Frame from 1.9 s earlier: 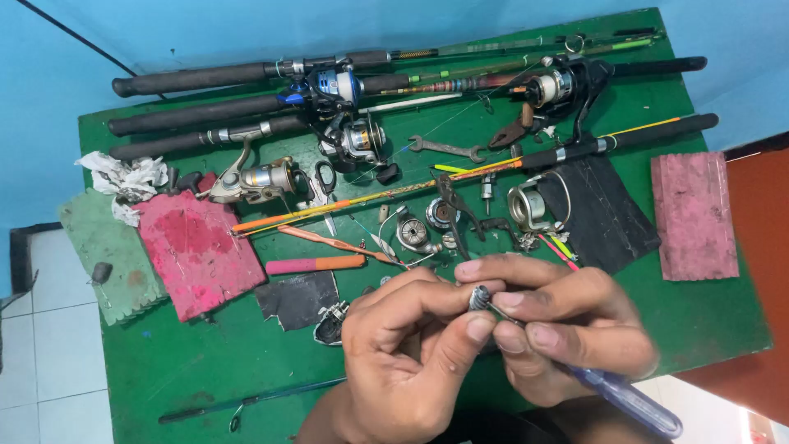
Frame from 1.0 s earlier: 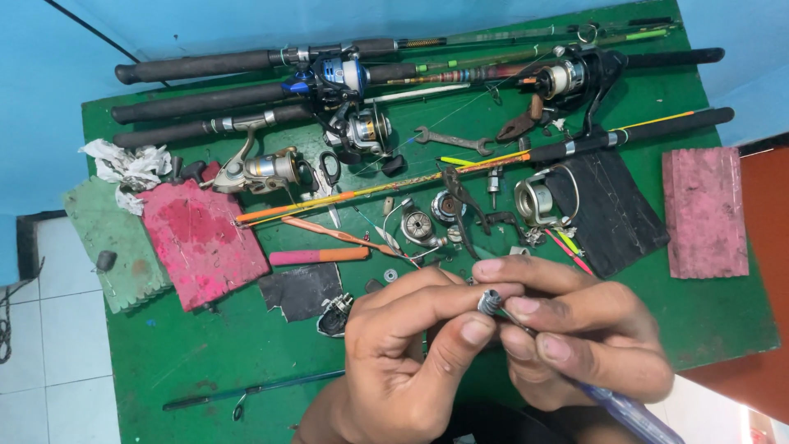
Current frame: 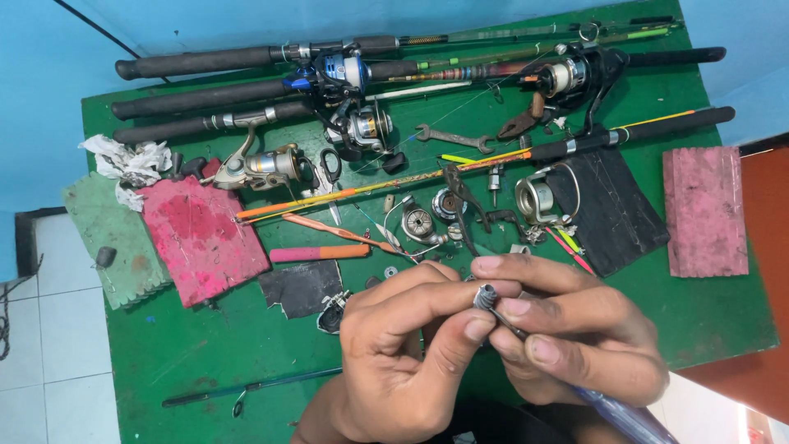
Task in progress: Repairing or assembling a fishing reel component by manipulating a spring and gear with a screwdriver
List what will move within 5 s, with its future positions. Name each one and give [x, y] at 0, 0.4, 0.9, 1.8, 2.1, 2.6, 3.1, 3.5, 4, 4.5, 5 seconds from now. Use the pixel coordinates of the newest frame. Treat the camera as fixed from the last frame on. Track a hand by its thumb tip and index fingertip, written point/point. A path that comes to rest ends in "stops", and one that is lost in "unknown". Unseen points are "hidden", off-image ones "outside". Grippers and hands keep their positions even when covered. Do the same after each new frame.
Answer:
metal pinion gear shaft: [485, 297] [482, 289] [471, 261] [457, 261] [454, 251] [446, 242] [442, 245] [442, 250] [442, 256] stops
screwdriver with translucent purple handle: [584, 391] [581, 389] [577, 372] [598, 321] [585, 326] [559, 335] [552, 339] [553, 341] [551, 343] [555, 343] [561, 348]
left hand: [485, 313]/[499, 292] [472, 306]/[495, 286] [450, 279]/[499, 255] [448, 273]/[439, 237] [443, 256]/[431, 227] [424, 234]/[445, 205] [430, 233]/[431, 212] [433, 240]/[427, 217] [434, 242]/[421, 223] [434, 238]/[432, 218] [436, 244]/[443, 217]
right hand: [531, 349]/[512, 311] [504, 332]/[533, 331] [506, 313]/[535, 313] [487, 261]/[489, 244] [472, 269]/[480, 254] [453, 273]/[469, 256] [451, 276]/[465, 256] [453, 279]/[464, 263] [451, 281]/[463, 266] [452, 280]/[465, 268] [454, 284]/[469, 273]

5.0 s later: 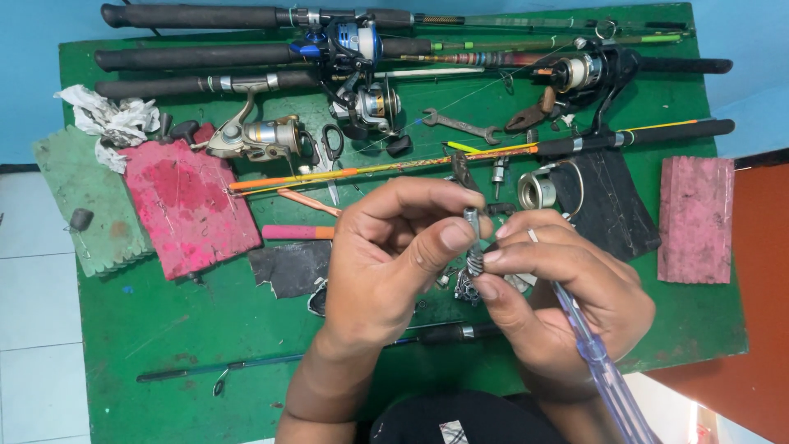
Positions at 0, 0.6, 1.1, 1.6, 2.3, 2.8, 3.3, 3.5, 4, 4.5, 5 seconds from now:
metal pinion gear shaft: [473, 243] [475, 244] [472, 245] [469, 248] [473, 252] [476, 247] [481, 255] [491, 254] [515, 259] [532, 248] [533, 247]
screwdriver with translucent purple handle: [590, 345] [592, 346] [591, 343] [581, 338] [583, 341] [588, 343] [589, 347] [599, 344] [627, 345] [645, 327] [639, 328]
left hand: [467, 230]/[472, 203] [467, 231]/[475, 206] [466, 233]/[459, 210] [464, 231]/[442, 206] [468, 238]/[441, 211] [460, 224]/[445, 213] [462, 233]/[441, 218] [469, 239]/[453, 218] [502, 272]/[483, 249] [527, 262]/[524, 246] [512, 254]/[519, 251]
right hand: [477, 274]/[492, 264] [479, 277]/[496, 265] [481, 273]/[493, 262] [468, 275]/[487, 253] [471, 280]/[489, 256] [480, 277]/[496, 257] [491, 279]/[497, 259] [508, 272]/[499, 256] [550, 266]/[525, 257] [573, 253]/[541, 240] [559, 257]/[535, 230]

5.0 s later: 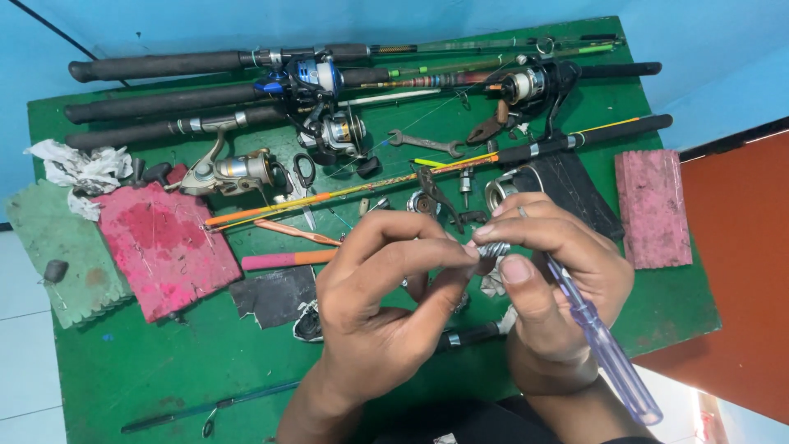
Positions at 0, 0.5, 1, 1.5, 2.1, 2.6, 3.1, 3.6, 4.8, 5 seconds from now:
metal pinion gear shaft: [486, 252] [483, 254] [474, 244] [470, 260] [484, 259] [487, 260] [488, 259] [489, 257] [479, 243] [483, 244]
screwdriver with translucent purple handle: [584, 313] [582, 319] [565, 311] [588, 332] [583, 332] [578, 339] [580, 339] [581, 336] [564, 331] [565, 330]
left hand: [468, 259]/[472, 257] [481, 267]/[466, 237] [473, 257]/[464, 231] [471, 269]/[467, 256] [478, 275]/[470, 256] [481, 278]/[467, 264] [481, 282]/[473, 263] [483, 279]/[472, 265] [469, 262]/[467, 256] [464, 261]/[474, 257]
right hand: [507, 258]/[488, 235] [515, 255]/[496, 233] [500, 243]/[483, 220] [536, 289]/[564, 277] [513, 299]/[547, 291] [505, 300]/[543, 298] [507, 298]/[547, 296] [514, 295]/[548, 293] [490, 278]/[526, 287] [494, 273]/[526, 285]

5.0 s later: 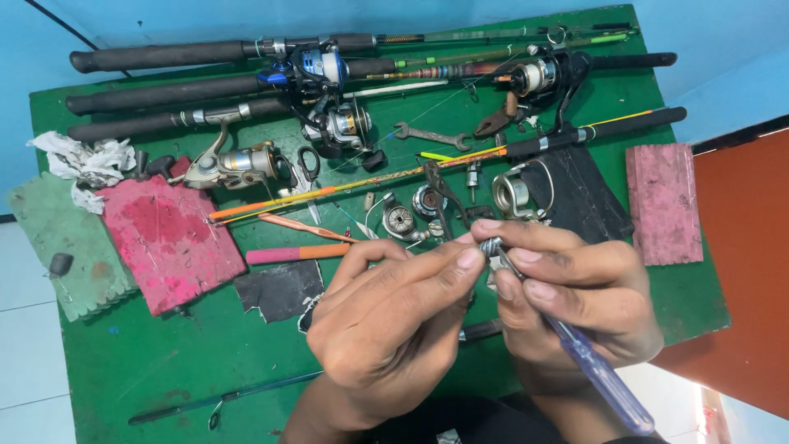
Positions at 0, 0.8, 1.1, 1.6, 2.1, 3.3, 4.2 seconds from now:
metal pinion gear shaft: [488, 249] [487, 249] [489, 242] [497, 243] [505, 266] [498, 262] [471, 272]
screwdriver with translucent purple handle: [573, 340] [575, 343] [574, 347] [580, 345] [622, 321] [607, 293] [611, 314]
left hand: [468, 267]/[478, 263] [466, 262]/[465, 261] [459, 259]/[478, 256] [460, 256]/[483, 252] [476, 281]/[487, 278] [481, 275]/[481, 263] [486, 276]/[480, 259]
right hand: [500, 278]/[533, 292] [500, 281]/[526, 288] [497, 280]/[526, 286] [501, 279]/[530, 286] [517, 293]/[555, 296] [547, 282]/[577, 269] [549, 289]/[542, 257]

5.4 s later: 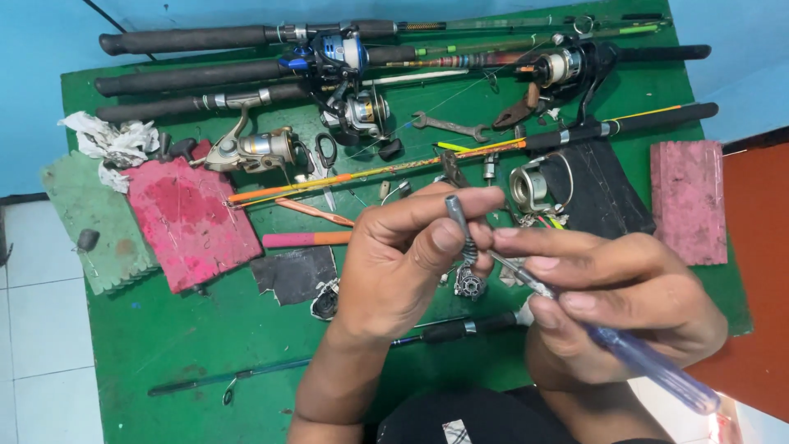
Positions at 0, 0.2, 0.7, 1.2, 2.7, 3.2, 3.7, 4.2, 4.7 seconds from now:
metal pinion gear shaft: [461, 228] [464, 231] [470, 228] [440, 203] [457, 206] [457, 209] [457, 207] [457, 198] [433, 189]
screwdriver with translucent purple handle: [599, 331] [598, 342] [600, 333] [547, 327] [561, 322] [572, 323] [575, 324] [567, 317] [509, 307]
left hand: [456, 230]/[491, 197] [460, 233]/[486, 193] [474, 235]/[483, 216] [447, 213]/[462, 196] [458, 206]/[465, 187] [456, 209]/[456, 196] [464, 216]/[462, 201] [464, 205]/[467, 193] [436, 194]/[442, 183]
right hand: [540, 305]/[574, 302] [538, 318]/[568, 315] [532, 302]/[566, 303] [491, 306]/[506, 257] [487, 289]/[520, 276] [513, 294]/[536, 281] [551, 321]/[530, 264] [522, 307]/[514, 252] [468, 285]/[477, 266]

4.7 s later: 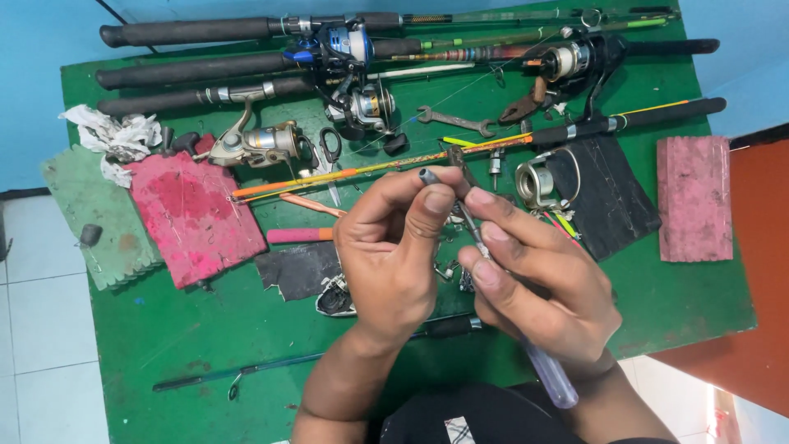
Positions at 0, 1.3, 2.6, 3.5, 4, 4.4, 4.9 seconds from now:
metal pinion gear shaft: [435, 185] [463, 194] [453, 198] [431, 194] [446, 199] [456, 202] [432, 186]
screwdriver with translucent purple handle: [513, 305] [552, 316] [574, 308] [516, 309] [564, 317] [561, 322] [513, 310]
left hand: [439, 190]/[445, 179] [466, 199]/[467, 187] [448, 198]/[458, 180] [430, 203]/[432, 189] [451, 209]/[453, 191] [463, 210]/[465, 197] [440, 193]/[442, 183]
right hand: [470, 283]/[480, 263] [475, 267]/[494, 262] [493, 287]/[535, 261] [468, 280]/[488, 277] [476, 278]/[518, 280] [473, 275]/[511, 279] [461, 278]/[476, 265]

